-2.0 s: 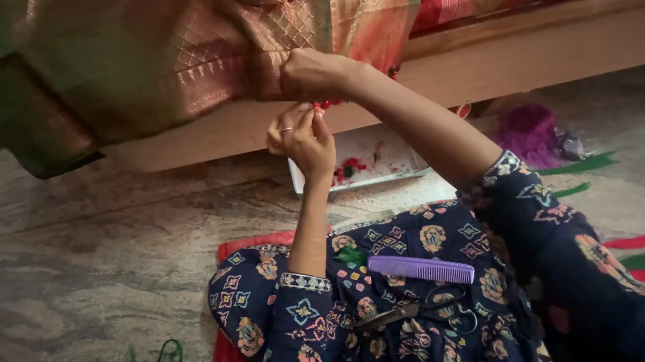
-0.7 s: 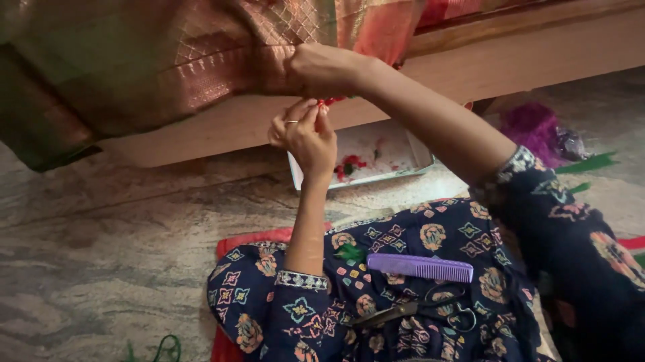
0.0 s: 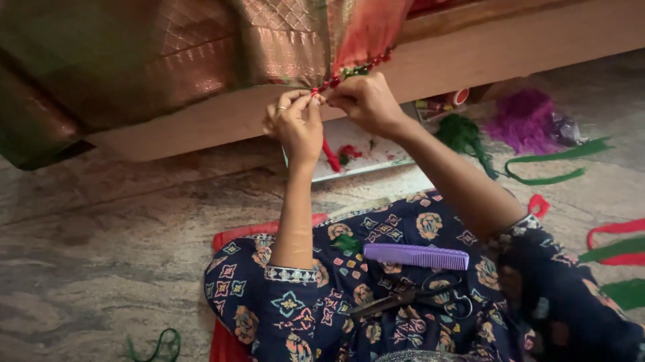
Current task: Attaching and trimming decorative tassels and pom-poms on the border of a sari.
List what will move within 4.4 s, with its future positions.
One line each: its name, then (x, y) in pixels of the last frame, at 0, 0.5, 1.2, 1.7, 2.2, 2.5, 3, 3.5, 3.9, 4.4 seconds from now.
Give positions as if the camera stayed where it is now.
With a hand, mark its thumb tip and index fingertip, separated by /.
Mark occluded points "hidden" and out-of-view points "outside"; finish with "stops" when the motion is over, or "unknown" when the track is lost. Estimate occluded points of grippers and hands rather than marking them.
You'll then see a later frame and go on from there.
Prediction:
red silk thread bundle: (329, 151) (324, 151) (330, 133) (326, 132) (331, 131) (332, 132) (334, 129) (331, 129) (334, 131) (332, 140)
left hand: (316, 99)/(320, 98) (318, 95)/(321, 98) (322, 92)/(326, 98) (312, 90)/(315, 83) (319, 89)/(322, 84) (317, 87)/(313, 84) (314, 86)/(317, 86) (309, 81)/(310, 83) (321, 87)/(318, 82) (320, 83)/(314, 79)
right hand: (333, 100)/(328, 94) (337, 89)/(331, 85) (329, 86)/(326, 89) (328, 84)/(325, 87) (330, 84)/(330, 83) (327, 91)/(321, 80) (329, 89)/(332, 90) (334, 89)/(334, 89) (336, 85)/(332, 74) (328, 80)/(328, 73)

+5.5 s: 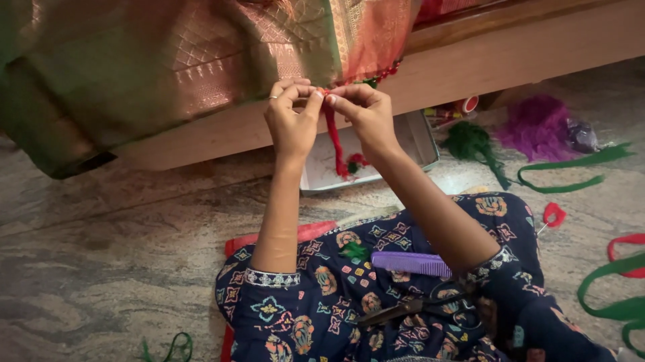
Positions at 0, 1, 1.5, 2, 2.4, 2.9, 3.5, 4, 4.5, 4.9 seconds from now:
green and gold silk sari: (219, 56) (214, 53) (216, 52) (245, 56) (251, 53) (243, 54) (230, 61) (234, 62) (230, 58) (221, 55)
black-handled scissors: (416, 306) (416, 306) (416, 306) (416, 306) (417, 305) (424, 277) (396, 167) (396, 163) (398, 165) (406, 167)
left hand: (318, 91)/(316, 92) (311, 75)/(336, 80) (315, 70)/(324, 90) (333, 101)/(319, 87) (325, 86)/(310, 99) (312, 98)/(312, 103) (307, 105)/(310, 105) (312, 107)/(315, 108) (299, 106)/(302, 106) (313, 96)/(310, 92)
right hand: (332, 99)/(332, 94) (348, 75)/(349, 75) (331, 81)/(335, 79) (377, 227)/(370, 230) (453, 312)/(437, 299) (456, 297)/(457, 287) (412, 189)/(420, 201) (409, 182)/(418, 193) (412, 188)/(424, 198) (420, 189)/(438, 201)

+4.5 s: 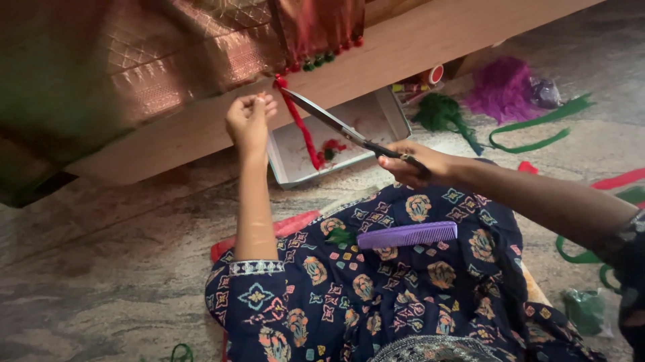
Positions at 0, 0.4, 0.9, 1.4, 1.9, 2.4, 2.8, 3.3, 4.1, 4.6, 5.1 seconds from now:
green and gold silk sari: (179, 56) (168, 53) (172, 56) (169, 57) (168, 57) (166, 63) (165, 64) (166, 60) (153, 72) stops
black-handled scissors: (359, 138) (365, 140) (371, 119) (353, 77) (331, 77) (329, 81) (333, 80) (334, 80) (366, 177) (370, 289) (370, 289)
red silk thread bundle: (299, 123) (293, 123) (294, 123) (286, 126) (289, 130) (290, 132) (290, 131) (290, 131) (277, 156) (266, 153) (263, 213)
left hand: (260, 96)/(263, 96) (271, 84)/(268, 80) (273, 75)/(282, 83) (277, 87)/(289, 87) (280, 92)/(293, 94) (283, 95)/(295, 97) (283, 94)/(296, 95) (285, 94)/(296, 95) (265, 129)/(275, 128) (267, 125)/(283, 124) (240, 143)/(246, 143)
right hand: (381, 160)/(395, 169) (389, 160)/(408, 170) (404, 141)/(415, 145) (405, 116)/(432, 87) (387, 108)/(408, 85) (391, 107)/(417, 85) (397, 107)/(414, 85) (397, 109)/(409, 88) (409, 200)/(421, 191) (374, 237)/(363, 230) (300, 288)/(297, 295)

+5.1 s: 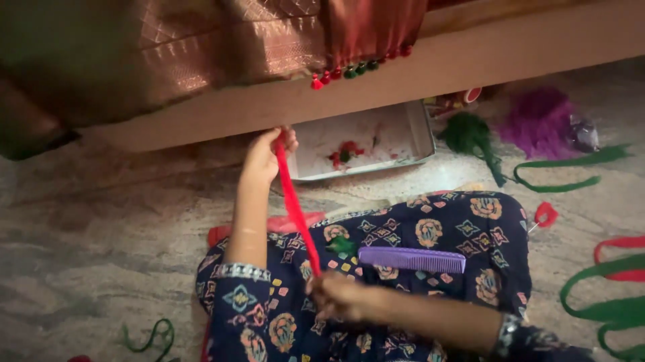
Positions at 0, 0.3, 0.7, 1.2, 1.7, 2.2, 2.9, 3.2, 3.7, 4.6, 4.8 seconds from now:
green and gold silk sari: (210, 45) (210, 45) (210, 45) (211, 27) (212, 21) (219, 20) (222, 22) (225, 22) (225, 21) (225, 21) (233, 26)
red silk thread bundle: (294, 206) (314, 271) (324, 261) stops
left hand: (277, 129)/(283, 129) (304, 150)/(305, 151) (317, 139)/(312, 141) (311, 70)/(322, 71) (332, 85)/(336, 82) (331, 79)/(338, 73) (352, 80)/(350, 82) (342, 75)/(347, 74) (341, 74)/(349, 72) (359, 74)/(367, 71) (370, 80)/(374, 81)
right hand: (312, 286)/(308, 292) (291, 342)/(283, 346) (309, 303)/(301, 306) (391, 77)/(373, 84) (416, 48)/(404, 53) (423, 46)/(409, 45) (372, 73)/(370, 68) (367, 94)/(369, 89) (378, 70)/(379, 67) (433, 45)/(426, 51) (431, 42)/(427, 46)

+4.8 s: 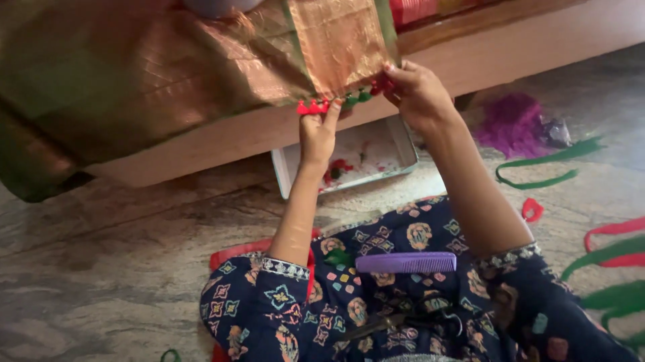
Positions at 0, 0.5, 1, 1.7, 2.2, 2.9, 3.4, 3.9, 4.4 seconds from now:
green and gold silk sari: (200, 63) (197, 68) (191, 59) (185, 54) (190, 47) (192, 52) (162, 67) (144, 59) (149, 60)
left hand: (338, 101)/(342, 101) (340, 102)/(350, 104) (276, 94)/(316, 66) (337, 92)/(343, 93) (343, 85)/(355, 78) (316, 87)/(358, 75) (263, 119)/(265, 102) (251, 87)/(246, 91) (252, 86)/(248, 92)
right hand: (388, 64)/(385, 67) (386, 55)/(384, 60) (386, 52)/(384, 53) (384, 62)/(379, 63) (392, 58)/(389, 61) (392, 57)/(394, 52) (372, 56)/(366, 48) (368, 27)/(367, 38) (368, 28)/(367, 38)

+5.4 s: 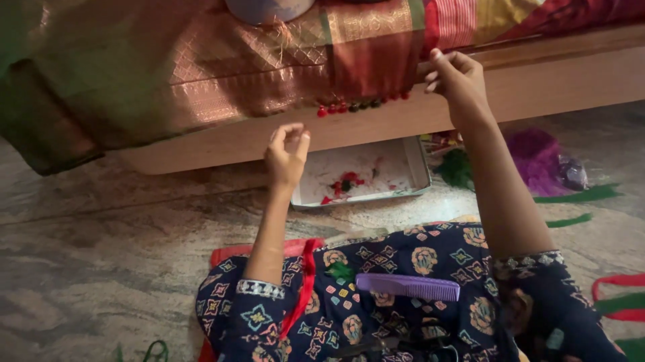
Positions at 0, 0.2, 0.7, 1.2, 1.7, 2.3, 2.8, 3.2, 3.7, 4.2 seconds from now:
green and gold silk sari: (214, 65) (217, 61) (235, 60) (240, 56) (241, 49) stops
left hand: (309, 134)/(305, 130) (313, 104)/(318, 100) (345, 112)/(353, 114) (319, 95)/(344, 94) (352, 96)/(356, 102) (363, 100)/(365, 100) (356, 103)/(356, 105) (314, 90)/(358, 88) (361, 108)/(371, 105) (373, 108)/(374, 103)
right hand: (436, 52)/(431, 66) (423, 71)/(421, 78) (426, 74)/(430, 78) (440, 64)/(441, 68) (445, 56)/(451, 59) (447, 60)/(454, 62) (447, 56)/(454, 56) (451, 60)/(454, 62) (448, 73)/(449, 79) (449, 72)/(449, 78)

